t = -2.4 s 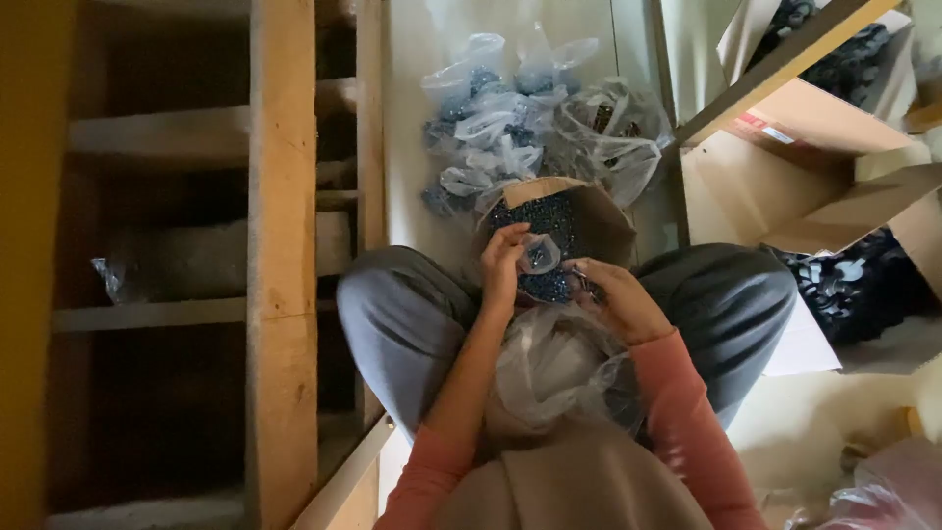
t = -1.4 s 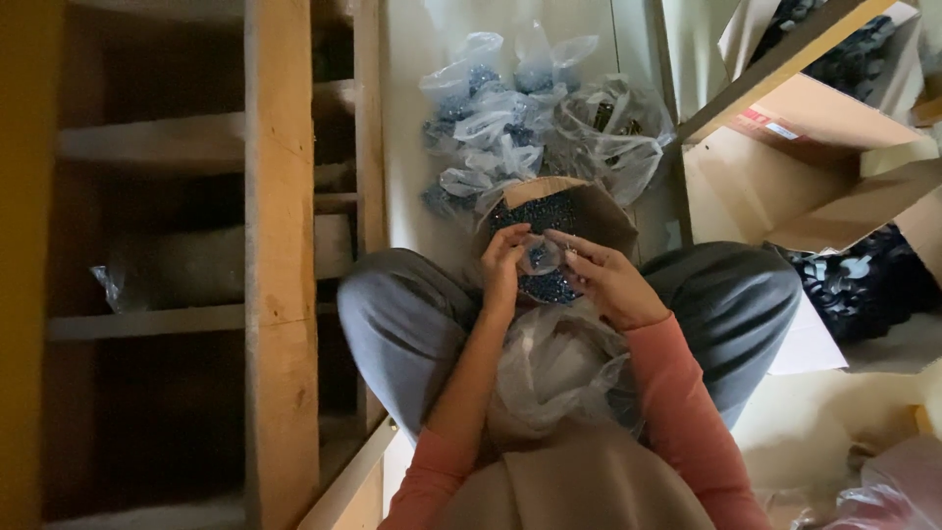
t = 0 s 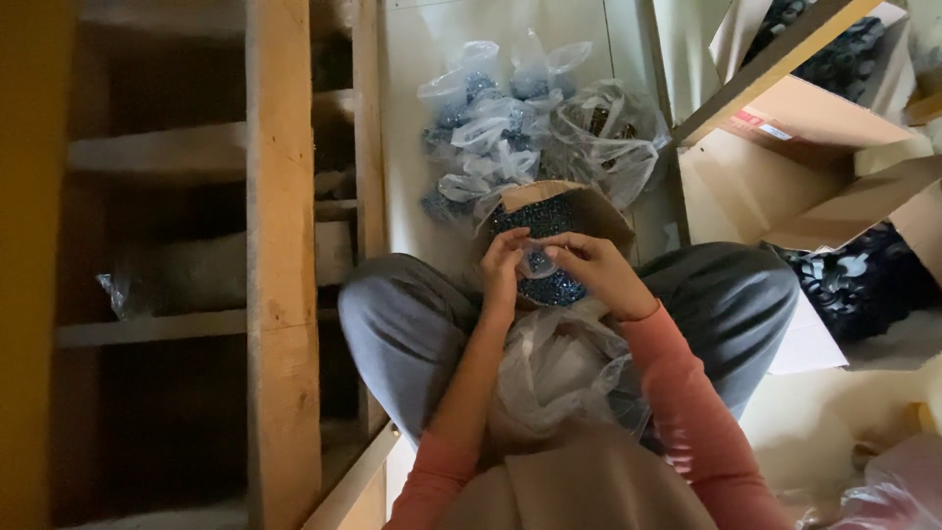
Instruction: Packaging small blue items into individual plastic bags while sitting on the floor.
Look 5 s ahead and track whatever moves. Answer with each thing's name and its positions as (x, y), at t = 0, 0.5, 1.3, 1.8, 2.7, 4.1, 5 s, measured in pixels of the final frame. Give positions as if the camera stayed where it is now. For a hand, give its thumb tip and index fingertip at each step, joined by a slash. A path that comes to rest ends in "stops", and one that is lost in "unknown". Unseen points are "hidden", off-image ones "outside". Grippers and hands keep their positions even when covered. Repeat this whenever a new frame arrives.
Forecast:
small clear plastic bag: (536, 261) (538, 259) (540, 258) (537, 260) (538, 259) (535, 258) (545, 240)
left hand: (519, 250)/(525, 230) (519, 250)/(525, 231) (520, 250)/(525, 230) (520, 249)/(525, 231) (518, 249)/(525, 230) (518, 250)/(524, 231) (525, 232)/(533, 229)
right hand: (543, 250)/(534, 244) (572, 243)/(560, 234) (579, 250)/(573, 229) (558, 251)/(541, 236) (573, 253)/(556, 219) (542, 247)/(532, 208) (572, 247)/(575, 247)

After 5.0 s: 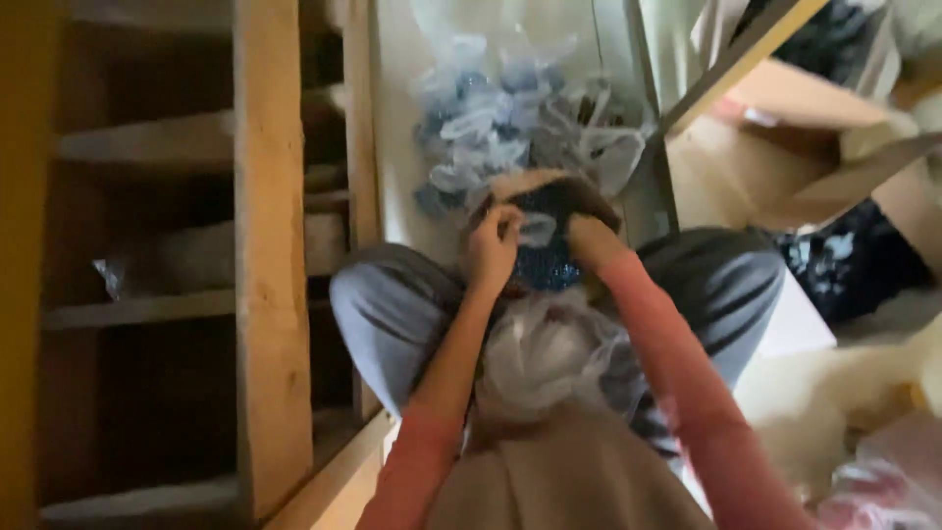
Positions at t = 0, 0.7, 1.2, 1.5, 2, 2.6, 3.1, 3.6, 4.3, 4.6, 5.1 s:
handful of small blue items: hidden hidden hidden (543, 258) (570, 249) (575, 231) (572, 233) (571, 234) (569, 237) (560, 239) hidden
left hand: (514, 222)/(522, 219) (518, 228)/(537, 203) (520, 224)/(541, 203) (517, 224)/(535, 197) stops
right hand: (564, 239)/(567, 239) (528, 276)/(541, 251) (523, 286)/(526, 275) (523, 273)/(525, 262) (577, 239)/(562, 232) (571, 227)/(571, 216) (567, 205)/(556, 213) (542, 215)/(564, 251) (569, 209)/(550, 217) (541, 208)/(538, 221) (555, 208)/(544, 202)

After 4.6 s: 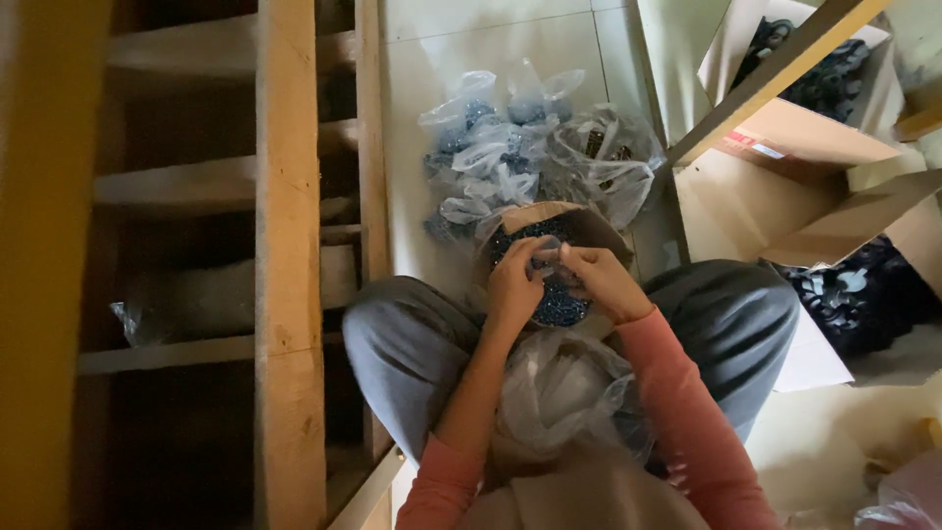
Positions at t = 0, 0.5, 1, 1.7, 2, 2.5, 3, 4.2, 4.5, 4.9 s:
right hand: (552, 247)/(548, 258) (566, 247)/(555, 240) (566, 239)/(564, 239) (583, 247)/(569, 244) (563, 237)/(560, 241) (579, 252)/(572, 238) (552, 251)/(550, 230) (582, 236)/(573, 261) (550, 235)/(540, 233) (561, 230)/(553, 254)

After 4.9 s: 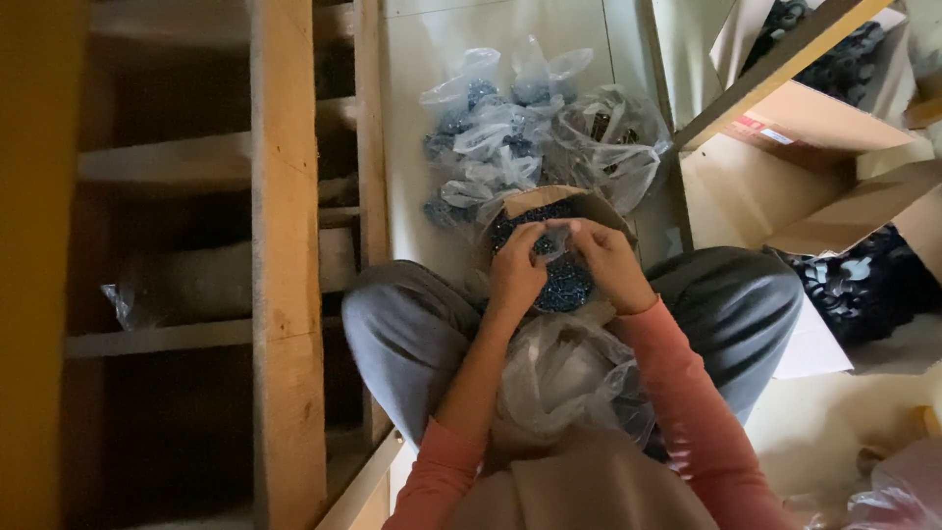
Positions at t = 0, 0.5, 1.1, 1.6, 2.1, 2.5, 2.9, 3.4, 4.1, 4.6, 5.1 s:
right hand: (567, 214)/(558, 239) (559, 226)/(551, 217) (580, 228)/(574, 211) (598, 220)/(591, 216) (576, 216)/(567, 216) (586, 255)/(580, 221) (571, 223)/(563, 189) (581, 216)/(568, 187) (561, 220)/(539, 192) (552, 238)/(555, 234) (567, 239)/(573, 238)

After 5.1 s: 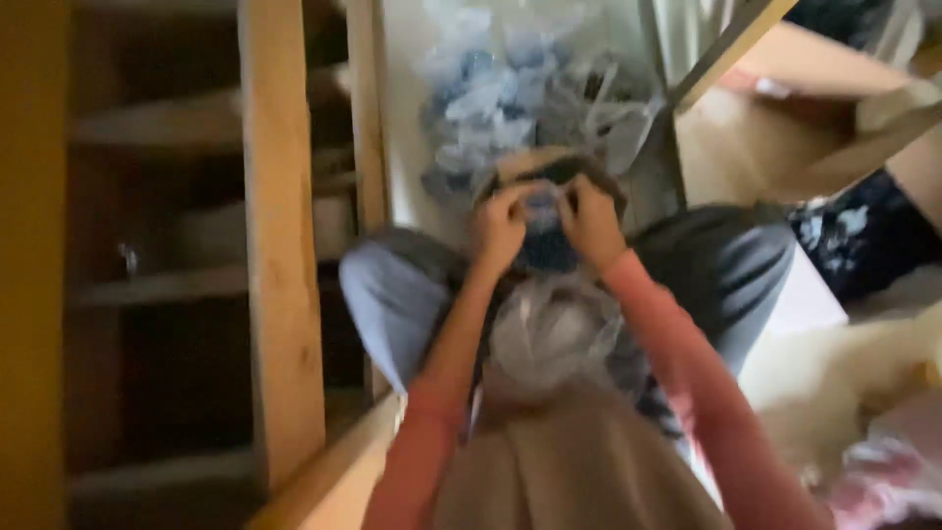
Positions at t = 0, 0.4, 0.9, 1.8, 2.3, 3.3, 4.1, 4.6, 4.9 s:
handful of small blue items: hidden hidden hidden (568, 227) (561, 202) hidden hidden hidden (567, 203)
left hand: (519, 203)/(537, 187) (511, 203)/(524, 174) stops
right hand: (558, 195)/(564, 195) (552, 245)/(556, 239) (527, 270)/(518, 230) (578, 218)/(559, 210) (556, 189)/(551, 173) (550, 191)/(539, 173) (566, 185)/(551, 170) (539, 177)/(537, 175) (566, 187)/(557, 172)

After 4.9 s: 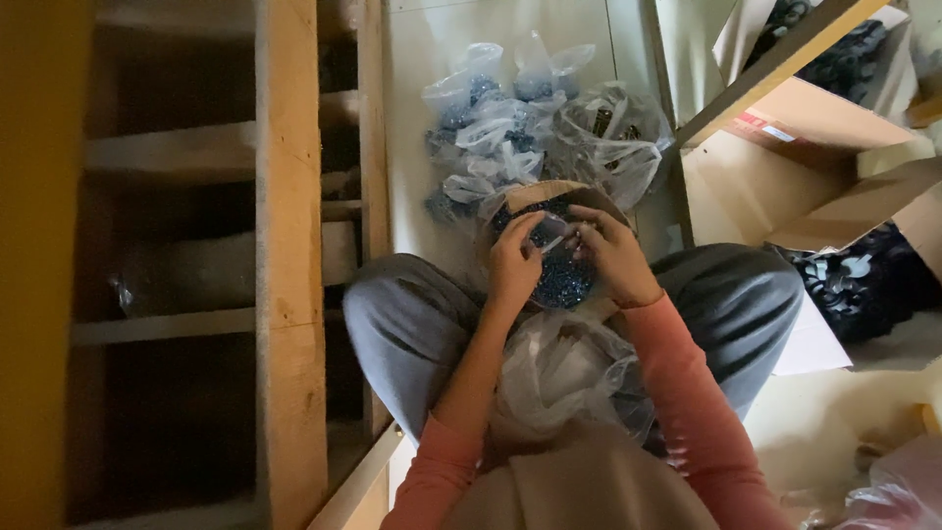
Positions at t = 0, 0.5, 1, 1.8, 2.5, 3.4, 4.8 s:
small clear plastic bag: (551, 233) (548, 234) (550, 233) (549, 233) (556, 242) (502, 97) hidden
left hand: (530, 242)/(543, 210) (529, 241)/(540, 215) (530, 242)/(544, 212) (529, 241)/(543, 211) (534, 241)/(555, 217) (484, 93)/(496, 74) (578, 415)/(567, 403)
right hand: (580, 227)/(570, 211) (558, 219)/(554, 207) (574, 214)/(570, 195) (573, 224)/(571, 188) (575, 229)/(578, 225) (515, 85)/(524, 86) (591, 409)/(599, 390)

